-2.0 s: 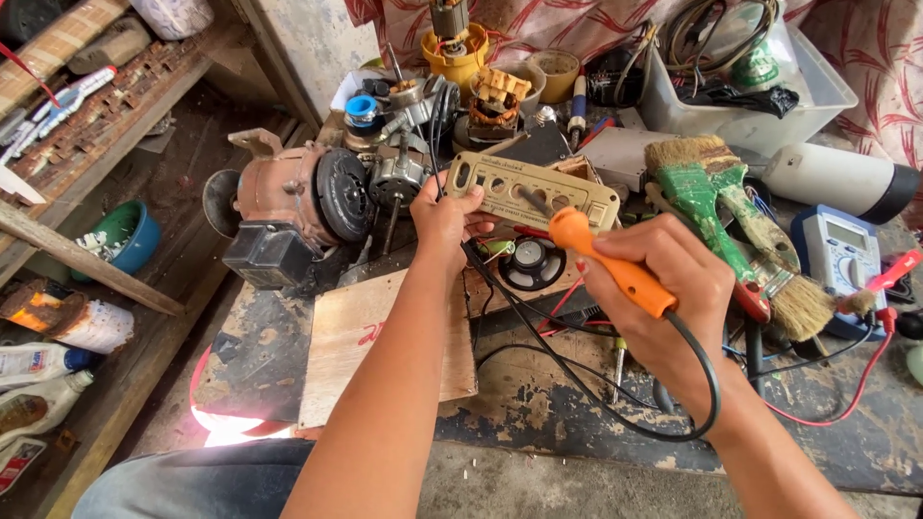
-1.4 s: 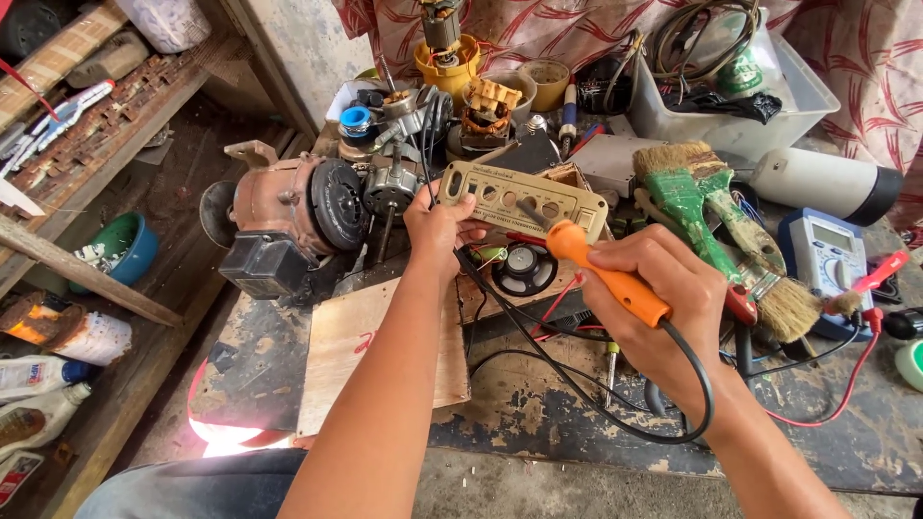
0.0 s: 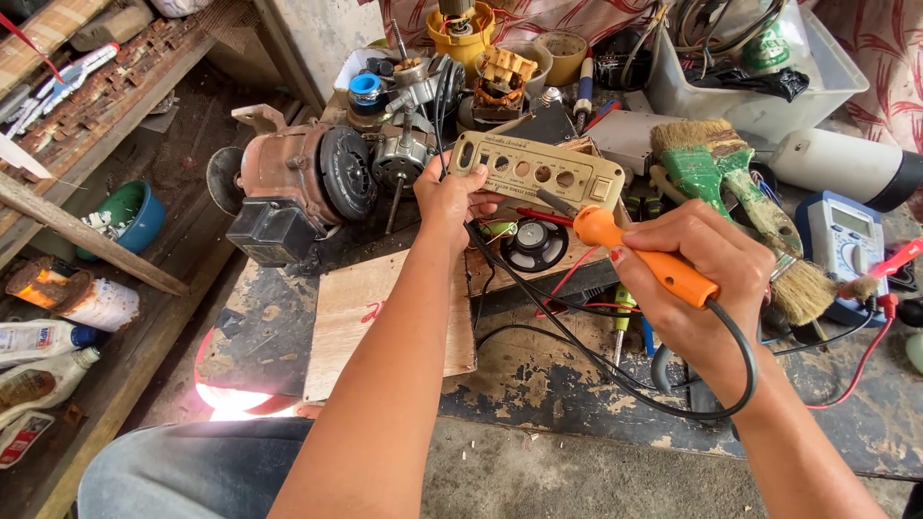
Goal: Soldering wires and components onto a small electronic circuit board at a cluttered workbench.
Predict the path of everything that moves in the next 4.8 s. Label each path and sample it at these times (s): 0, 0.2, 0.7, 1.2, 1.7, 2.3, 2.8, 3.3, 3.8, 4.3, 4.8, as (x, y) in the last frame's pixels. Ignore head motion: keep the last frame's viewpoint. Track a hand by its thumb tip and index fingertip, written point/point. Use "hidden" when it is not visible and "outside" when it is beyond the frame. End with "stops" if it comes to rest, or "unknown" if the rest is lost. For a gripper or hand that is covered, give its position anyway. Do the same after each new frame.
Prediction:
orange soldering iron: (632, 248) (645, 238) (643, 237) (638, 243) (640, 240) (653, 237) (639, 238) (684, 243) (722, 211) (735, 216) (730, 191)
right hand: (622, 243)/(629, 244) (638, 233)/(645, 234) (633, 236)/(636, 227) (634, 242)/(641, 239) (638, 243)/(642, 238) (649, 236)/(656, 233) (631, 243)/(637, 241) (678, 235)/(684, 240) (754, 214)/(767, 214) (783, 212)/(782, 213) (791, 203)/(792, 201)

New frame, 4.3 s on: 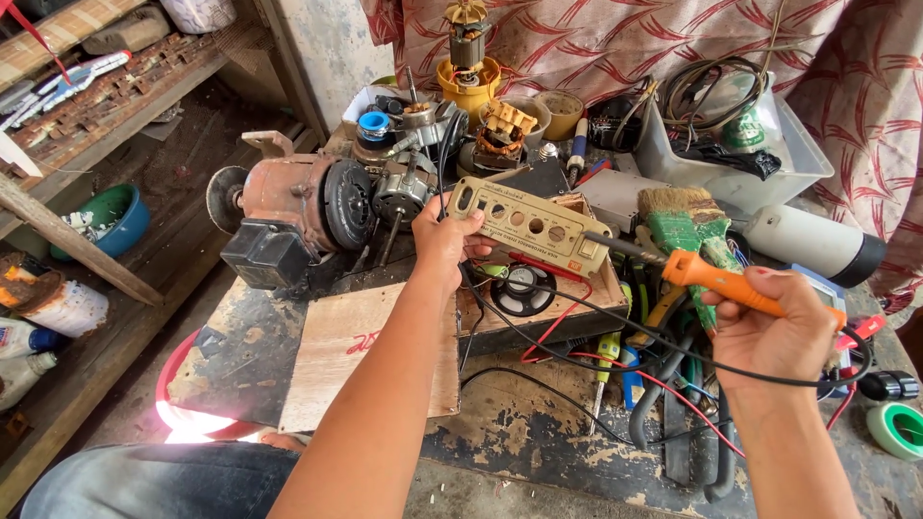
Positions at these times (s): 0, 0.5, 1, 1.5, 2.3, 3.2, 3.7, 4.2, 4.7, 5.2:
orange soldering iron: (714, 281) (711, 258) (673, 282) (676, 279) (664, 282) (638, 300) (658, 296) stops
right hand: (757, 282)/(756, 282) (765, 275)/(766, 272) (700, 280)/(711, 290) (713, 278)/(725, 290) (693, 277)/(706, 292) (634, 297)/(640, 291) (664, 286)/(664, 291) (660, 287)/(663, 293) stops

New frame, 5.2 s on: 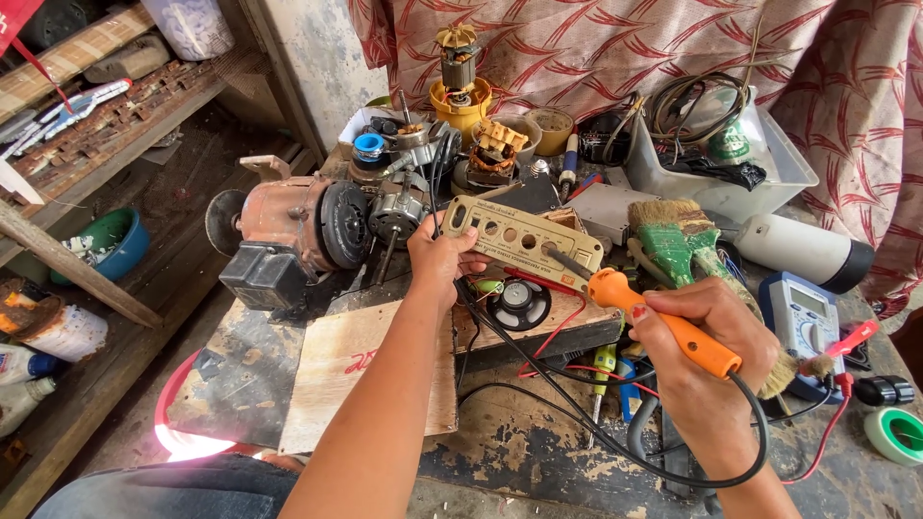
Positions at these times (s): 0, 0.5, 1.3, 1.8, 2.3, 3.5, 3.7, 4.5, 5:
orange soldering iron: (643, 308) (646, 305) (650, 304) (648, 307) (650, 310) (625, 312) (615, 309) (582, 299) (566, 289)
right hand: (645, 302)/(647, 302) (652, 299)/(656, 300) (656, 300)/(658, 303) (655, 297)/(655, 304) (650, 301)/(652, 305) (623, 308)/(630, 306) (614, 313)/(620, 303) (580, 321)/(584, 296) (563, 305)/(571, 282)

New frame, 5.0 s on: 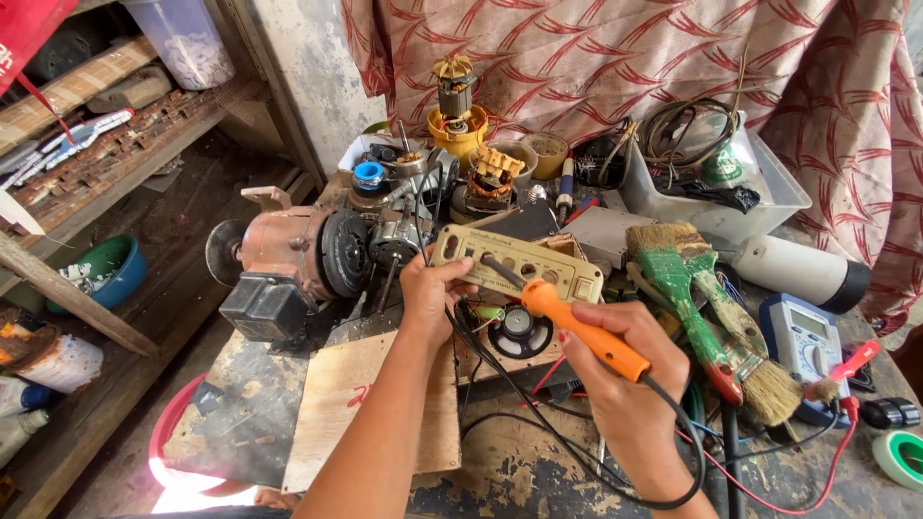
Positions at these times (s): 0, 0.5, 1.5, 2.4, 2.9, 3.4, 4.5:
orange soldering iron: (567, 317) (706, 332) (653, 377) (653, 377) (653, 377) (653, 377) hidden
green paintbrush with red handle tip: (682, 303) (682, 303) (680, 287) (581, 306) (593, 288) (576, 311) (624, 305)
right hand: (565, 333)/(572, 310) (708, 359)/(707, 338) (703, 338)/(712, 309) (622, 294)/(618, 275) (606, 309)/(596, 294) (580, 325)/(577, 312) (643, 317)/(639, 308)

